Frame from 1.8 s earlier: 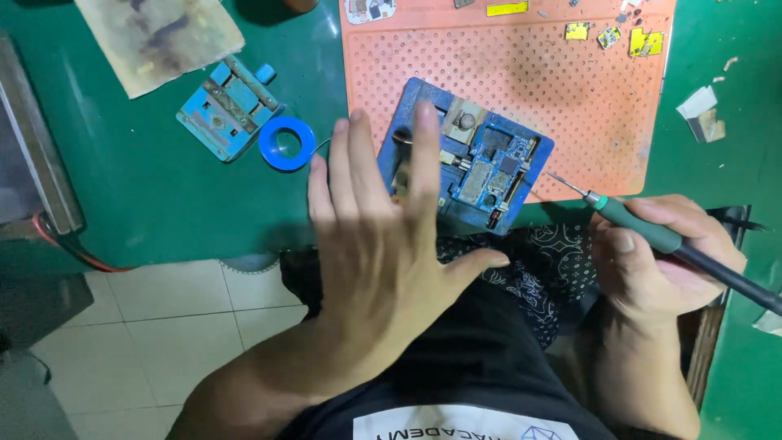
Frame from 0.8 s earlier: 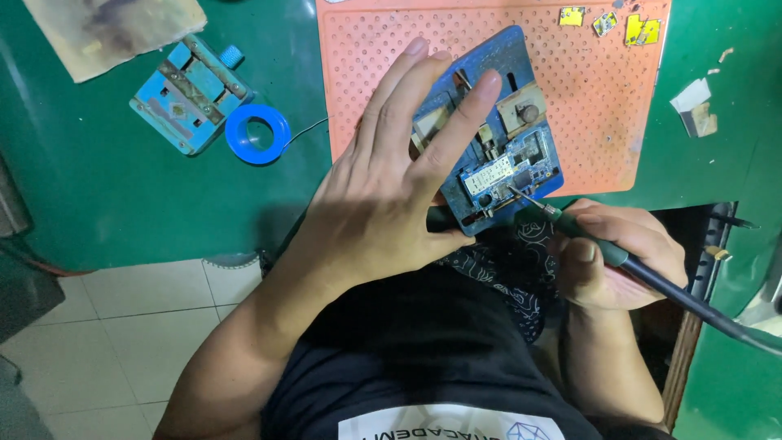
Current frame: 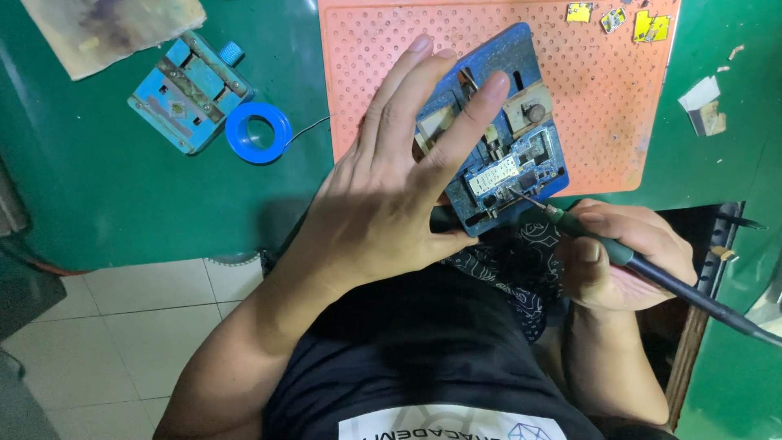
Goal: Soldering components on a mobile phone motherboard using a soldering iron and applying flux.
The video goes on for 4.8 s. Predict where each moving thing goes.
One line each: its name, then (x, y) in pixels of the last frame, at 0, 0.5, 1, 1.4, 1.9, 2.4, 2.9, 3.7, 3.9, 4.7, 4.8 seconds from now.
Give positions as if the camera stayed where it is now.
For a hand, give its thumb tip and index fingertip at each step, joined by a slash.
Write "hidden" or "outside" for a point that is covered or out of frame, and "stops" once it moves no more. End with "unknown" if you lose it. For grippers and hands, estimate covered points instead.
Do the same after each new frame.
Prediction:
green-handled soldering iron: (620, 253) (620, 253) (621, 252) (623, 253) (621, 256) (621, 254) (644, 257) (611, 247) (602, 247) (591, 249) (591, 248)
dark blue holder with phone motherboard: (494, 131) (493, 131) (493, 131) (494, 131) (496, 132) (495, 131) (498, 131) (497, 140) (484, 142) (471, 147) (471, 147)
left hand: (484, 233)/(494, 102) (482, 230)/(493, 105) (481, 231)/(496, 103) (480, 225)/(497, 101) (482, 228)/(498, 101) (480, 230)/(498, 101) (475, 228)/(503, 98) (398, 200)/(544, 65) (422, 211)/(510, 64) (416, 220)/(486, 69) (422, 230)/(487, 66)
right hand: (586, 244)/(588, 224) (585, 241)/(587, 225) (587, 243)/(590, 226) (588, 243)/(592, 226) (585, 245)/(589, 226) (585, 245)/(589, 225) (613, 249)/(609, 229) (561, 242)/(574, 226) (553, 241)/(566, 222) (546, 242)/(561, 224) (545, 241)/(562, 224)

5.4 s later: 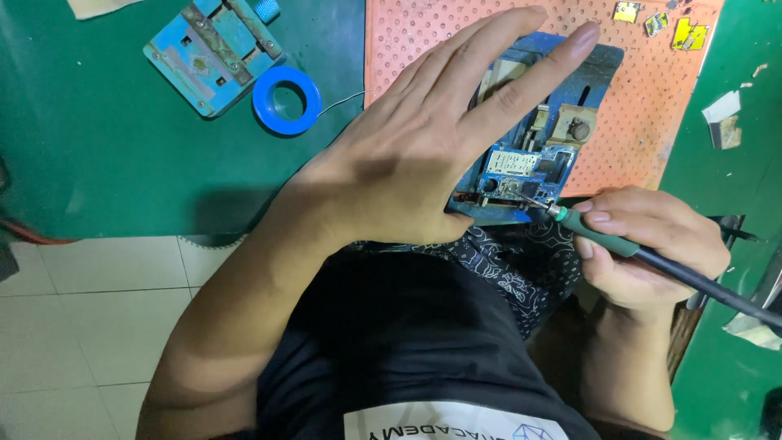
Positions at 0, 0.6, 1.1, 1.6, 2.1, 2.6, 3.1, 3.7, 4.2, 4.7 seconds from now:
green-handled soldering iron: (626, 247) (629, 243) (630, 244) (627, 245) (626, 246) (737, 259) (712, 252) (717, 247) (719, 245) (730, 253)
dark blue holder with phone motherboard: (534, 132) (535, 129) (533, 130) (536, 129) (535, 130) (549, 135) (569, 132) (567, 133) (561, 135) (568, 136)
left hand: (456, 215)/(575, 46) (459, 218)/(579, 45) (455, 204)/(574, 48) (457, 208)/(580, 45) (452, 207)/(579, 46) (486, 240)/(611, 44) (503, 222)/(637, 34) (502, 226)/(634, 35) (503, 228)/(625, 42) (503, 228)/(648, 85)
right hand: (578, 235)/(593, 220) (580, 234)/(596, 216) (580, 236)/(598, 213) (578, 235)/(596, 215) (576, 235)/(594, 212) (706, 233)/(734, 223) (685, 225)/(707, 214) (687, 220)/(714, 211) (695, 223)/(719, 213) (703, 231)/(732, 215)

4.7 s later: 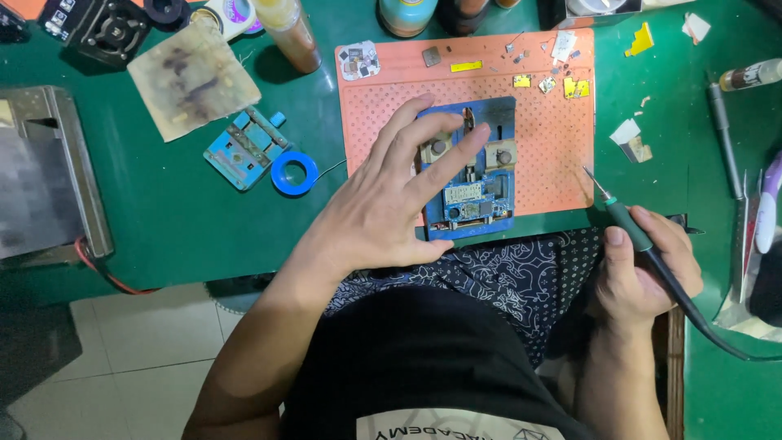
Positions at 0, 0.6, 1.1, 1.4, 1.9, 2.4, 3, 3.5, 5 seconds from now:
green-handled soldering iron: (641, 241) (673, 236) (639, 234) (633, 236) (630, 239) (640, 238) (649, 247) (624, 231) (638, 253)
dark blue holder with phone motherboard: (467, 169) (451, 189) (455, 189) (455, 189) (456, 189) (456, 190) (458, 191) (295, 298) (199, 210)
small light blue chip clamp: (247, 148) (247, 148) (247, 148) (247, 148) (247, 148) (247, 148) (247, 148) (247, 148) (215, 151)
left hand: (453, 241)/(480, 134) (464, 287)/(449, 153) (466, 286)/(450, 158) (467, 285)/(451, 162) (467, 286)/(454, 162) (465, 285)/(444, 168) (465, 272)/(460, 165) (324, 379)/(219, 328) (242, 179)/(86, 44)
right hand: (614, 226)/(637, 212) (651, 223)/(659, 209) (613, 223)/(628, 206) (606, 226)/(624, 210) (602, 232)/(623, 213) (615, 231)/(639, 213) (626, 238)/(649, 220) (614, 239)/(625, 216) (612, 245)/(624, 223)

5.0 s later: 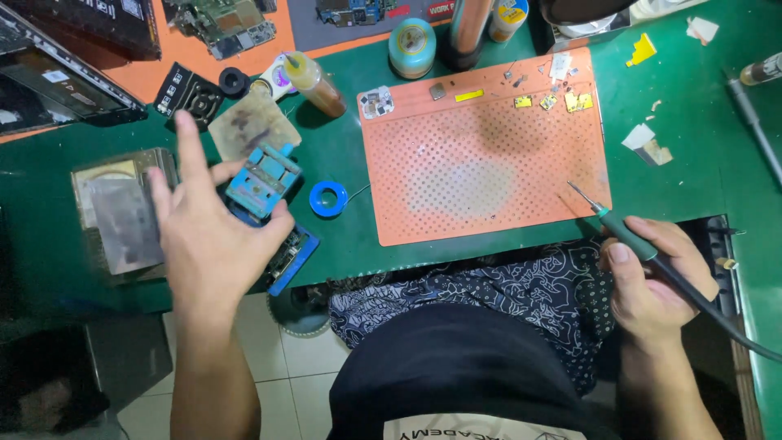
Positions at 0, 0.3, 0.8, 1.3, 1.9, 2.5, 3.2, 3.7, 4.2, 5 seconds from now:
green-handled soldering iron: (645, 251) (630, 243) (563, 242) (541, 244) (536, 243) stops
small light blue chip clamp: (264, 183) (438, 201) (485, 181) stops
left hand: (278, 201)/(176, 117) (438, 227)/(389, 136) (464, 198)/(429, 134) (458, 202)/(435, 137) (453, 207)/(434, 144) (454, 208)/(431, 138) (450, 207)/(430, 139) (451, 208)/(430, 137) (456, 208)/(427, 136) (457, 207)/(424, 133)
right hand: (615, 243)/(630, 222) (598, 238)/(610, 215) (540, 239)/(551, 218) (518, 238)/(531, 220) (512, 236)/(526, 226) (514, 237)/(523, 227) (509, 240)/(522, 224) (515, 244)/(527, 225) (515, 238)/(526, 221) (507, 235)/(516, 223)

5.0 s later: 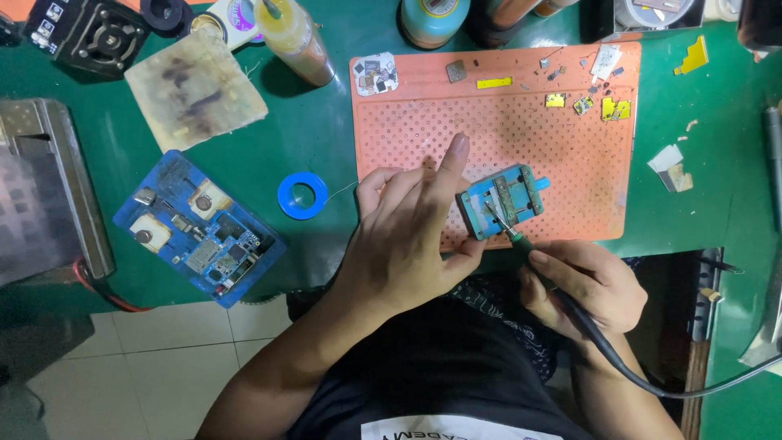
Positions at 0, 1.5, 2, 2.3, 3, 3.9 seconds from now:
right hand: (525, 271)/(539, 260) (536, 278)/(548, 267) (534, 283)/(548, 272) (535, 284)/(549, 270) (525, 283)/(536, 273) (530, 277)/(545, 266)

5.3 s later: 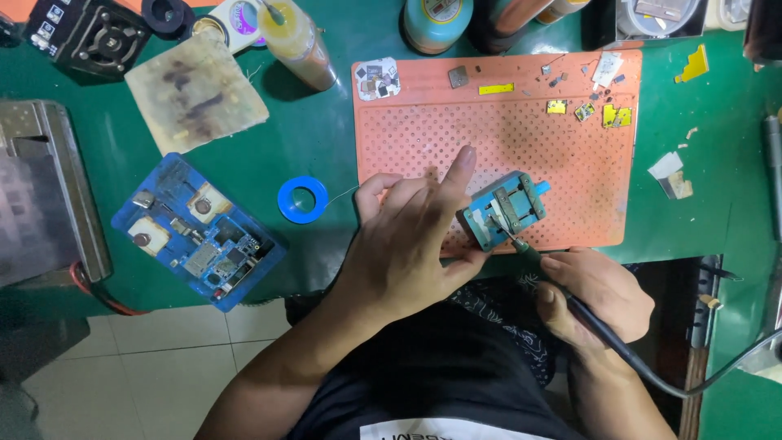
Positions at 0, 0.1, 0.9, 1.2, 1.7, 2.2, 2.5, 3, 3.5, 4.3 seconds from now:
green-handled soldering iron: (567, 297) (569, 297) (586, 299) (596, 292) (599, 294) (615, 306) (619, 305) (610, 299) (598, 299) (593, 296)
amber flux squeeze bottle: (298, 48) (298, 48) (298, 48) (298, 48) (298, 48) (298, 48) (290, 75) (379, 218) (438, 216) (442, 219)
left hand: (480, 251)/(467, 164) (483, 249)/(468, 163) (486, 248)/(465, 167) (463, 310)/(449, 244) (209, 311)/(158, 345) (334, 142)/(217, 40) (334, 140)/(318, 137) (391, 283)/(358, 209) (474, 253)/(456, 194) (484, 261)/(463, 199)
right hand: (544, 290)/(551, 274) (549, 292)/(554, 275) (567, 295)/(567, 276) (584, 286)/(585, 259) (585, 286)/(586, 264) (601, 301)/(600, 269) (605, 300)/(599, 272) (592, 293)/(589, 267) (582, 290)/(573, 268) (575, 288)/(570, 266)

